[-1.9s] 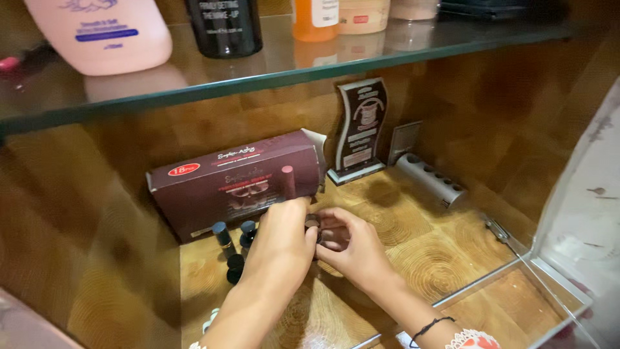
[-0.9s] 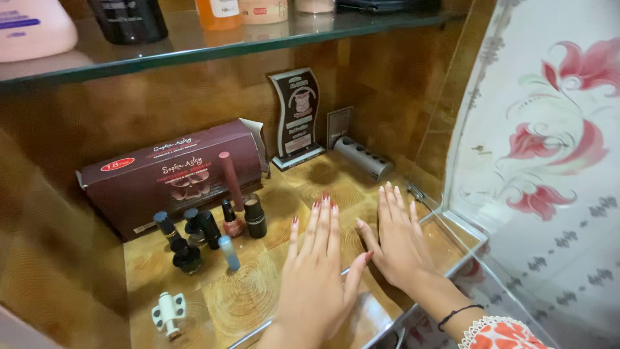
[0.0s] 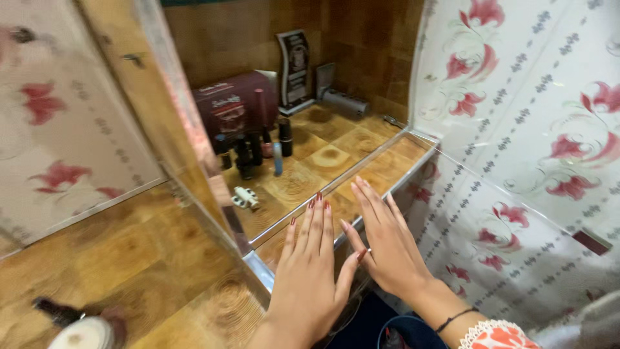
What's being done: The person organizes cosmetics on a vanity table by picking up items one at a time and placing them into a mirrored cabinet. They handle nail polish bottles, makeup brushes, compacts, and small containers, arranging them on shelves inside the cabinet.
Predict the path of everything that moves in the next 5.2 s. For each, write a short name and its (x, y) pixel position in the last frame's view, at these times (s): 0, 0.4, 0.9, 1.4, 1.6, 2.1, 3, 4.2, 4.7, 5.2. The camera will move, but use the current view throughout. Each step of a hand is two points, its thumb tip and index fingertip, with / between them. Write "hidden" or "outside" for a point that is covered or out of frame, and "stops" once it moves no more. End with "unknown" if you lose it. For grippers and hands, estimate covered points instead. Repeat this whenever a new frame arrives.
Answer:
large flat black makeup palette: hidden hidden outside outside outside outside hidden (305, 235) (459, 102) outside
left hand: (356, 256)/(323, 207) (286, 327)/(234, 282) outside unknown
right hand: (348, 230)/(357, 186) (290, 306)/(278, 275) outside unknown

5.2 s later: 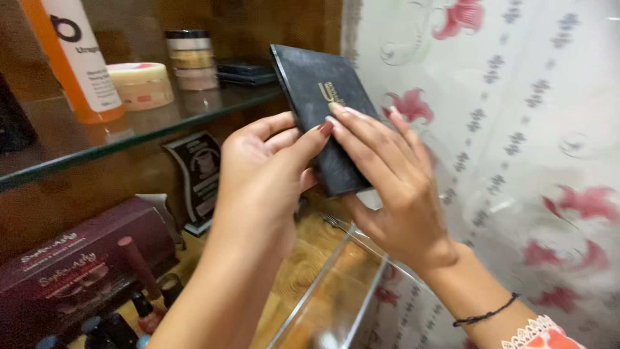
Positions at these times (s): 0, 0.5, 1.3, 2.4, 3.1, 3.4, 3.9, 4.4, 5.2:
large flat black makeup palette: (327, 118) (261, 100) (207, 110) (232, 114) (231, 101) (230, 94) (230, 94) hidden hidden
left hand: (323, 125)/(320, 111) (260, 99)/(264, 102) (235, 129)/(224, 101) (222, 136)/(224, 130) (236, 126)/(233, 111) (293, 142)/(267, 104) (331, 233)/(286, 174) (321, 343)/(255, 275) unknown
right hand: (346, 184)/(336, 125) (299, 122)/(272, 105) (258, 132)/(240, 116) (240, 134)/(233, 119) (247, 132)/(249, 106) (269, 162)/(275, 109) (317, 239)/(338, 173) (336, 342)/(352, 259) unknown

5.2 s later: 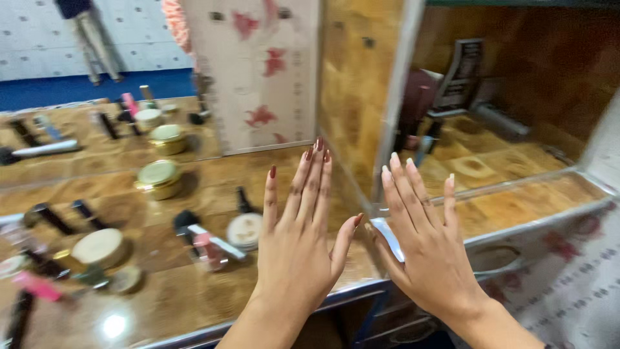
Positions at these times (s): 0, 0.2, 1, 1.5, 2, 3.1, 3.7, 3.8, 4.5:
left hand: (357, 217)/(323, 155) (254, 232)/(210, 173) outside outside outside outside outside outside outside
right hand: (372, 233)/(389, 171) (262, 262)/(266, 196) outside outside outside outside outside outside outside

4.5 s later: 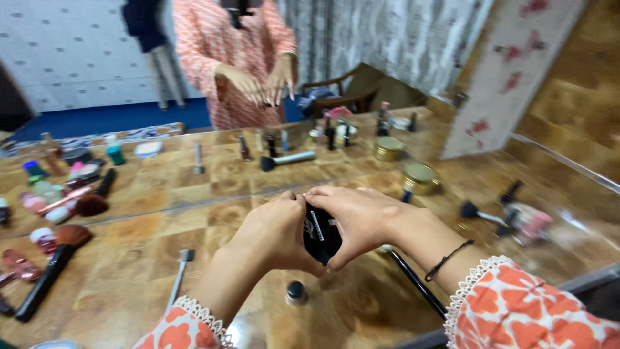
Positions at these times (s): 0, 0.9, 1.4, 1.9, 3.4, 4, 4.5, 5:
small black compact with white logo: (321, 233) outside outside outside outside outside outside outside
left hand: (316, 275)/(298, 220) outside outside outside outside outside outside outside
right hand: (335, 271)/(305, 201) outside outside outside outside outside outside outside

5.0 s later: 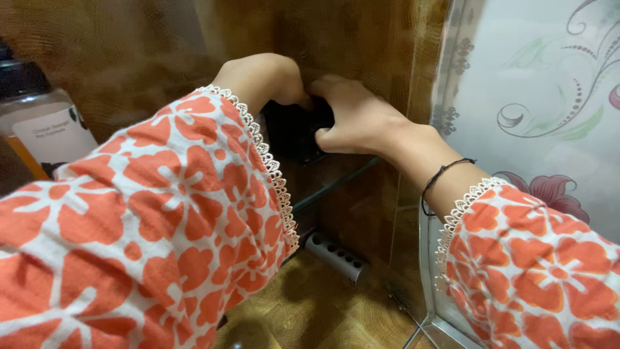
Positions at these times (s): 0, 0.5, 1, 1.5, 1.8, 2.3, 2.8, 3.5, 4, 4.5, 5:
small black compact with white logo: (298, 120) (305, 122) (315, 98) (315, 98) hidden hidden hidden hidden hidden hidden hidden
left hand: (305, 105)/(288, 91) (296, 107)/(285, 97) (325, 122)/(269, 23) unknown
right hand: (321, 130)/(311, 95) (319, 134)/(312, 64) (335, 146)/(339, 68) outside unknown

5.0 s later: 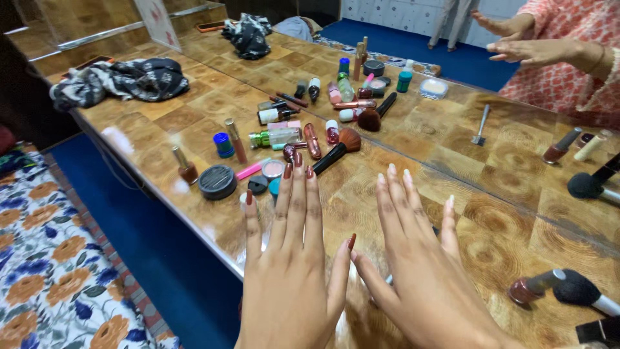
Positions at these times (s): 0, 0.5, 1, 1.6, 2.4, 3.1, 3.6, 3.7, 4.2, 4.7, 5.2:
silver eyebrow brush with comb: (390, 278) (390, 278) (382, 243) (449, 279) hidden hidden hidden hidden hidden hidden hidden
left hand: (350, 245)/(305, 177) (358, 210)/(340, 160) (365, 240)/(358, 192) (457, 290)/(458, 295) unknown
right hand: (356, 254)/(386, 177) (369, 225)/(411, 194) (372, 260)/(402, 233) (436, 303)/(491, 260) unknown

